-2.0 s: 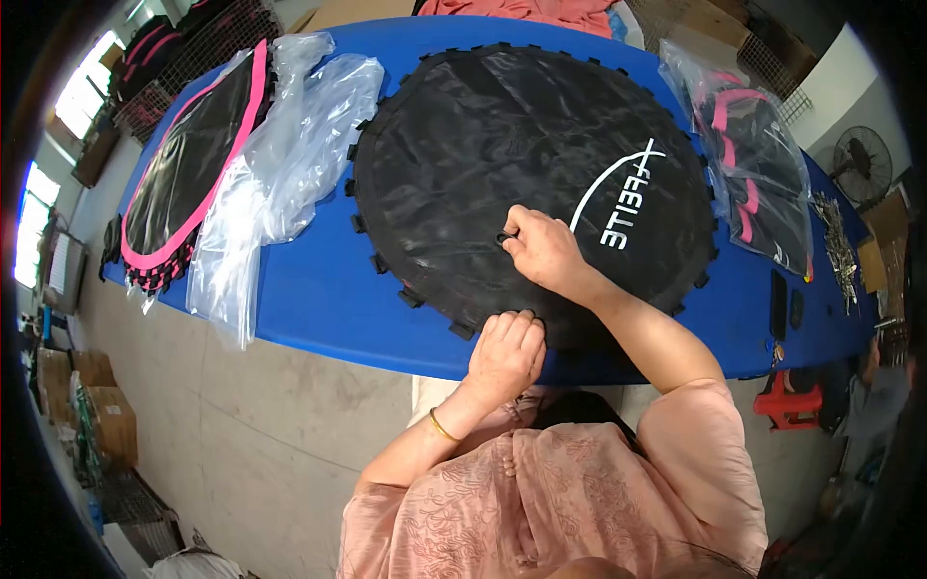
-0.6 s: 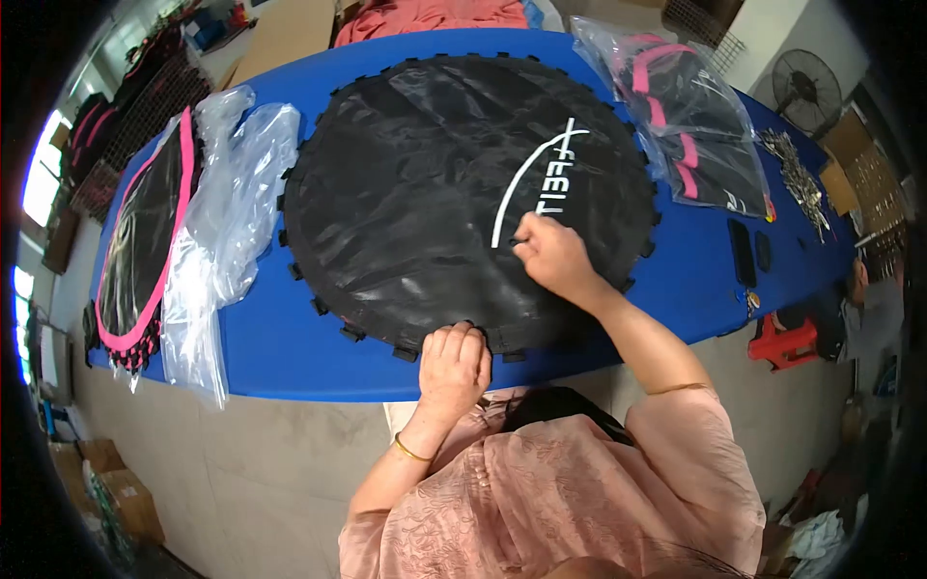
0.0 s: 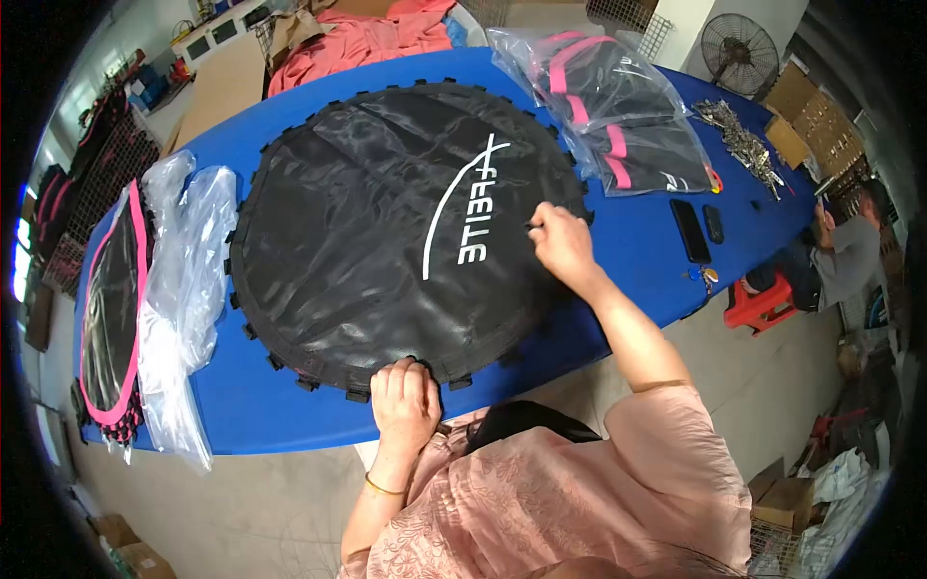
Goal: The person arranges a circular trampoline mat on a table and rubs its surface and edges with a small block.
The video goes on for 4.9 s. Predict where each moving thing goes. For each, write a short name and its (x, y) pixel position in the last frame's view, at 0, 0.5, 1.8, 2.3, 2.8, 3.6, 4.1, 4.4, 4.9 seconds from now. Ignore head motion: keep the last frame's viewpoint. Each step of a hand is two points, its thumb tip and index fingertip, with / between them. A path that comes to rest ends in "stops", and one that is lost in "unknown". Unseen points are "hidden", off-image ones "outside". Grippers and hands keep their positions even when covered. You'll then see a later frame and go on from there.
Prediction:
small black block: (530, 226) (547, 216) (466, 300) (405, 291) (386, 333) (343, 322) (317, 318) (304, 284) (297, 300)
left hand: (426, 374)/(421, 364) (443, 383)/(427, 358) (372, 375)/(340, 355) (393, 385)/(379, 364) stops
right hand: (534, 230)/(539, 222) (551, 221)/(559, 213) (475, 301)/(476, 294) (413, 290)/(411, 284) (395, 333)/(392, 326) (351, 321)/(347, 315) (322, 314)/(320, 307) (307, 283)/(306, 276) (302, 297)/(300, 291)

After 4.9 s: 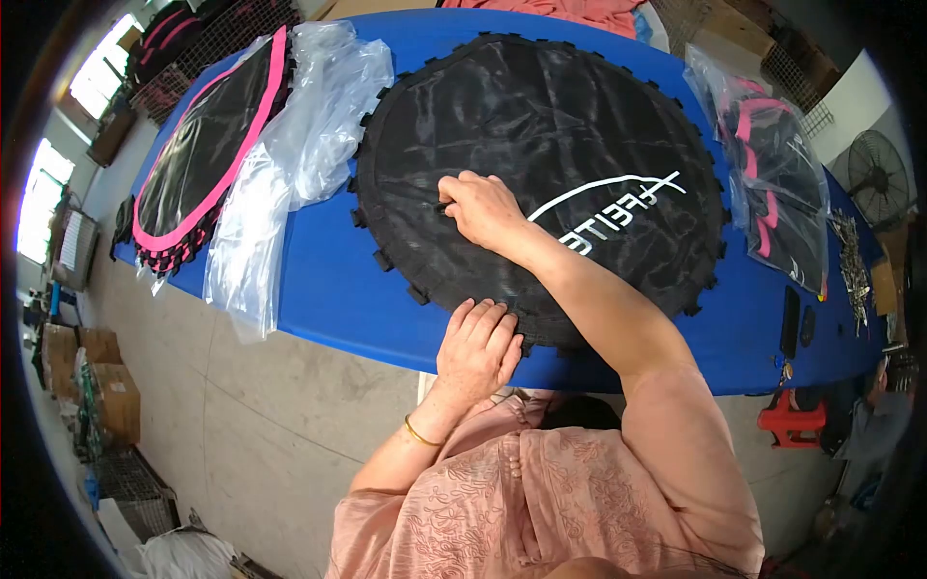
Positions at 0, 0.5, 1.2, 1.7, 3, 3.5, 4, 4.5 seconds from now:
small black block: (442, 207) (390, 208) (451, 269) (553, 304) (701, 221) (629, 265) (623, 292) (597, 283)
right hand: (448, 206)/(450, 199) (396, 206)/(397, 197) (460, 266)/(457, 258) (563, 307)/(563, 300) (703, 224)/(710, 220) (634, 268)/(641, 262) (630, 294)/(635, 290) (604, 283)/(608, 279)

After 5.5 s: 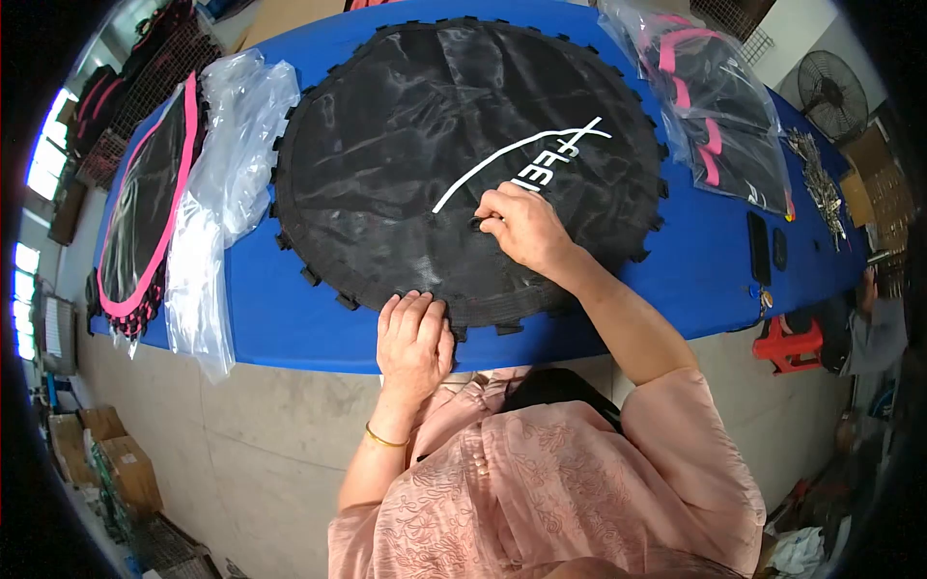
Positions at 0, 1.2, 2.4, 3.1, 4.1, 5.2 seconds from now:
small black block: (477, 223) (429, 263) (417, 285) (468, 286) (397, 224) (386, 225)
right hand: (487, 224)/(487, 215) (439, 260)/(438, 253) (427, 281)/(424, 275) (476, 282)/(476, 276) (407, 219)/(404, 213) (391, 220)/(390, 212)

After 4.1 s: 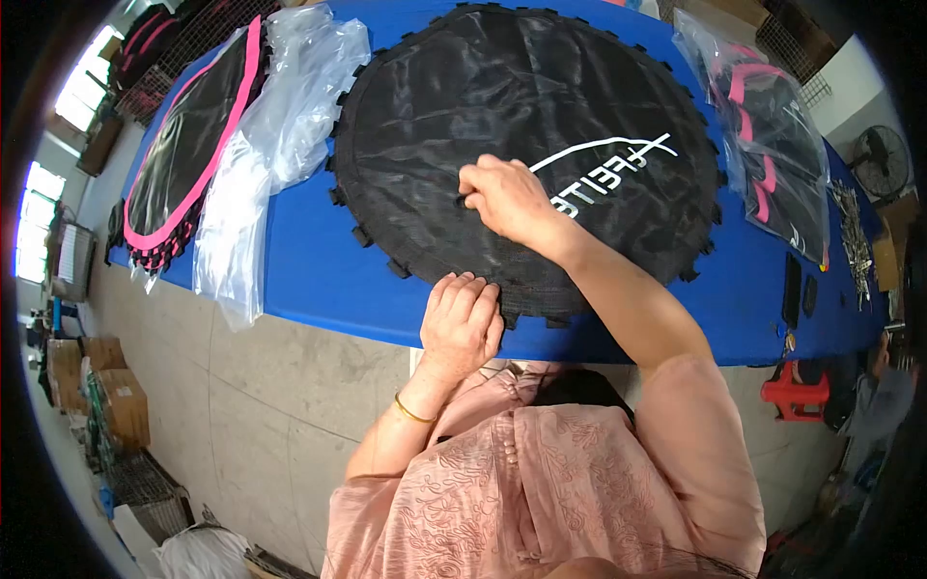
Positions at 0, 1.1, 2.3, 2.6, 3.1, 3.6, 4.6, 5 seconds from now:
small black block: (462, 200) (451, 198) (406, 181) (405, 182) (362, 163) (415, 231) (461, 207) (391, 172)
right hand: (473, 197)/(472, 190) (458, 195)/(458, 186) (413, 178)/(414, 168) (414, 178)/(414, 170) (369, 160)/(368, 155) (422, 227)/(421, 223) (469, 204)/(469, 196) (397, 173)/(398, 166)

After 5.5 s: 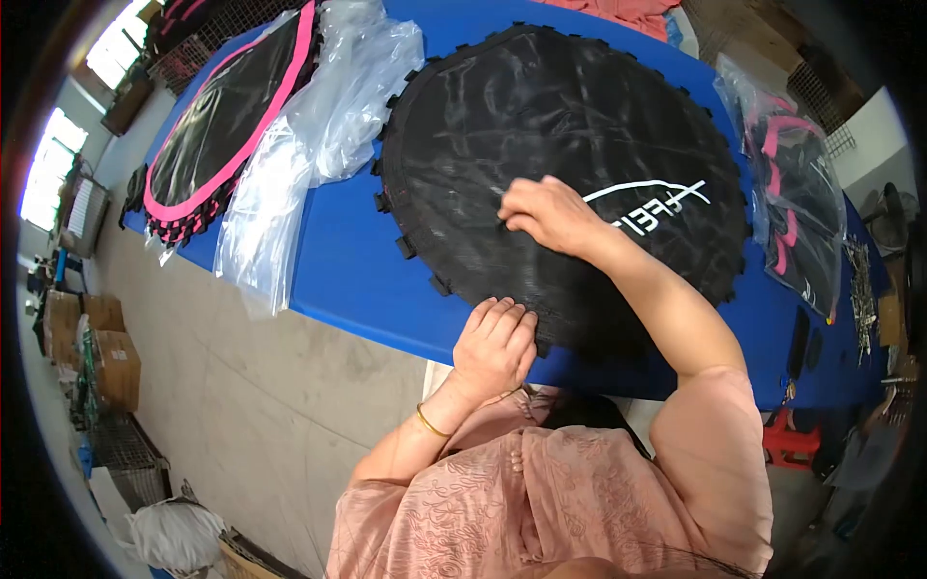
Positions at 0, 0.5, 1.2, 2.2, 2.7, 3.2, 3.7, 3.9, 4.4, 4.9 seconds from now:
small black block: (503, 223) (571, 283) (524, 253) (467, 199) (491, 178) (569, 214) (430, 157) (425, 168) (479, 205) (526, 217)
left hand: (530, 336)/(535, 315) (551, 316)/(551, 287) (513, 256)/(513, 248) (465, 204)/(461, 190) (488, 180)/(485, 169) (563, 220)/(564, 206) (427, 161)/(420, 151) (423, 172)/(417, 160) (473, 211)/(471, 195) (520, 225)/(517, 212)
right hand: (510, 224)/(510, 215) (579, 286)/(580, 277) (568, 293)/(575, 279) unknown

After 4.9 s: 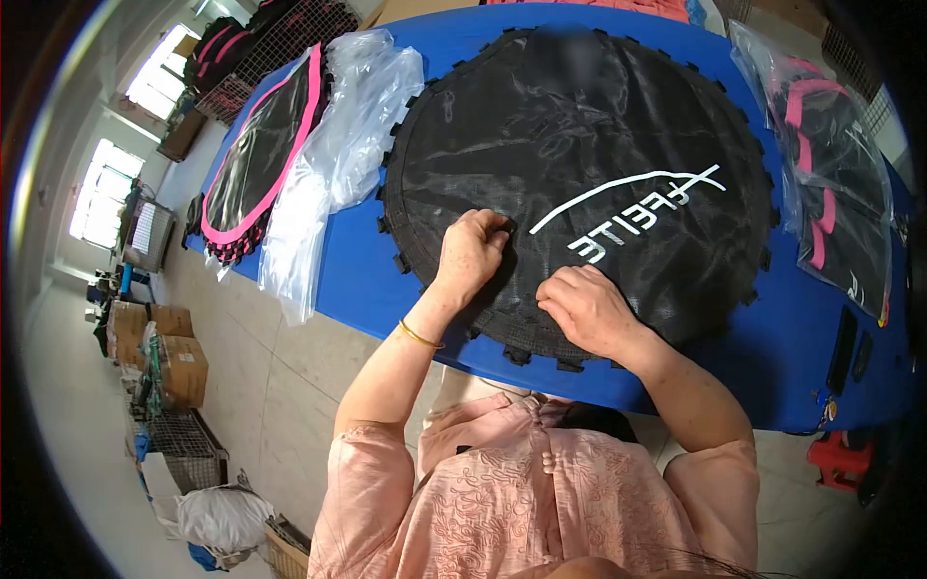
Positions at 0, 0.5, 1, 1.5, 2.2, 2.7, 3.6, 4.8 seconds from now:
small black block: (510, 226) (429, 203) (472, 219) (519, 284) (526, 293) (558, 311) (501, 240) (534, 298)
left hand: (503, 235)/(501, 222) (428, 209)/(423, 197) (467, 226)/(464, 214) (506, 291)/(511, 277) (512, 300)/(519, 285) (544, 318)/(551, 305) (495, 247)/(494, 235) (519, 303)/(527, 290)
right hand: (546, 304)/(547, 298) (546, 305)/(548, 300) (552, 297)/(553, 290) (561, 279)/(559, 245) stops

